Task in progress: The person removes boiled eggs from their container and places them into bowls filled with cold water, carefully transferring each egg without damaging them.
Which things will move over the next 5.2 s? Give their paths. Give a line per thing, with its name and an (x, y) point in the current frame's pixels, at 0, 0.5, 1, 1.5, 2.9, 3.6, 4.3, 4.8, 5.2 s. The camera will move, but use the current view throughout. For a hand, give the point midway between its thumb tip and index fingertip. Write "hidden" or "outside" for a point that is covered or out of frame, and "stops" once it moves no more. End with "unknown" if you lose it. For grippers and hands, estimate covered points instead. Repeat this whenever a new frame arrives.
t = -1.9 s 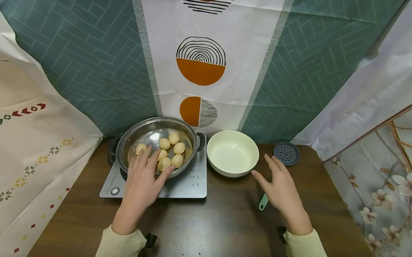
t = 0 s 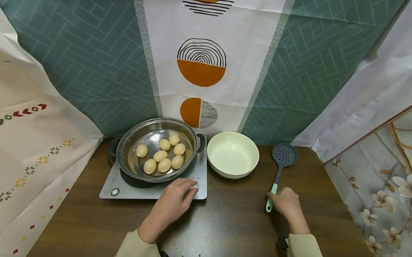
gray slotted spoon with mint handle: (280, 170) (282, 170) (289, 169) (282, 150) (242, 138) (235, 134) (225, 135) (211, 129) (208, 130)
left hand: (196, 188) (195, 187) (193, 186) (171, 169) (97, 139) (110, 143) stops
right hand: (271, 199) (278, 198) (291, 195) (296, 183) (269, 166) (264, 160) (254, 157) (245, 149) (239, 149)

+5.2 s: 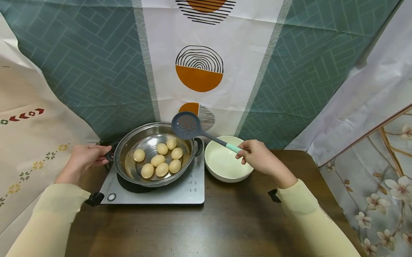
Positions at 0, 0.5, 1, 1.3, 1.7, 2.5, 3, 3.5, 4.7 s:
gray slotted spoon with mint handle: (205, 134) (196, 131) (191, 129) (191, 132) (188, 137) (180, 153) (178, 157) (180, 151) (186, 146)
light brown egg: (171, 143) (171, 143) (171, 143) (171, 143) (171, 147) (162, 164) (160, 164) (158, 155) (164, 149)
light brown egg: (158, 161) (158, 161) (158, 161) (158, 161) (158, 161) (149, 169) (147, 166) (154, 165) (154, 165)
light brown egg: (162, 148) (162, 148) (162, 148) (162, 148) (162, 148) (144, 162) (137, 163) stops
right hand: (236, 153) (229, 145) (221, 143) (217, 142) (213, 146) (211, 160) (209, 162) (210, 159) (217, 156)

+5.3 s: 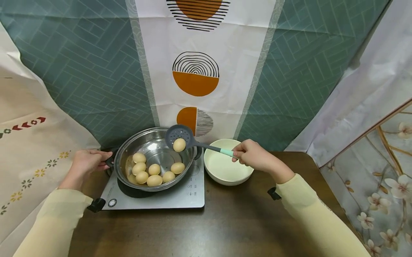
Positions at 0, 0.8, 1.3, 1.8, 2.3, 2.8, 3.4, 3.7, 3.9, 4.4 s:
gray slotted spoon with mint handle: (199, 144) (221, 145) (232, 147) (238, 153) (241, 158) (240, 162) (237, 163) stops
light brown egg: (179, 145) (203, 143) (215, 144) (222, 150) (225, 156) (222, 161) (218, 164) stops
right hand: (231, 157) (254, 161) (265, 165) (271, 170) (273, 174) (270, 176) stops

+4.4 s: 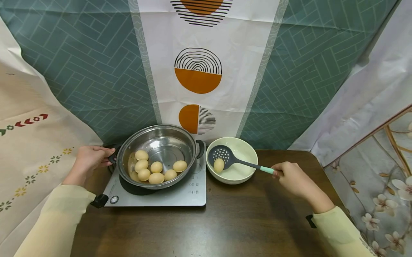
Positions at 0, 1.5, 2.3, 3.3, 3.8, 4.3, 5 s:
gray slotted spoon with mint handle: (239, 161) (242, 151) (234, 138) (183, 150) (179, 154) (174, 162) (174, 163)
right hand: (273, 175) (277, 169) (267, 156) (218, 159) (211, 164) (207, 169) (205, 171)

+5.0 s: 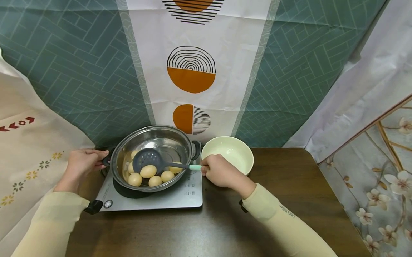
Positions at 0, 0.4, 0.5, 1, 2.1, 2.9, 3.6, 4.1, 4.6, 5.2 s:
gray slotted spoon with mint handle: (169, 164) (167, 164) (167, 164) (167, 163) (181, 151) (210, 141) (232, 146) (240, 153) (243, 157) (248, 154)
light brown egg: (148, 171) (146, 169) (146, 169) (146, 169) (158, 154) (188, 140) (212, 143) (222, 151) (224, 156) (229, 153)
right hand: (200, 172) (200, 172) (200, 172) (200, 172) (216, 164) (244, 157) (265, 164) (274, 170) (276, 173) (280, 170)

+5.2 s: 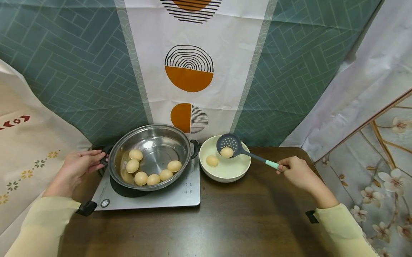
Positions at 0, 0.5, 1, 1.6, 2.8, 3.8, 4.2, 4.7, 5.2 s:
gray slotted spoon with mint handle: (245, 153) (245, 154) (247, 152) (246, 151) (210, 130) (168, 153) (163, 155) (158, 161) (156, 169)
light brown egg: (227, 152) (226, 155) (230, 155) (234, 171) stops
light brown egg: (133, 166) (133, 166) (133, 166) (133, 166) (133, 166) (133, 166) (133, 166) (133, 172) (130, 178)
right hand: (277, 169) (276, 169) (279, 169) (278, 168) (243, 148) (201, 165) (194, 165) (188, 171) (187, 176)

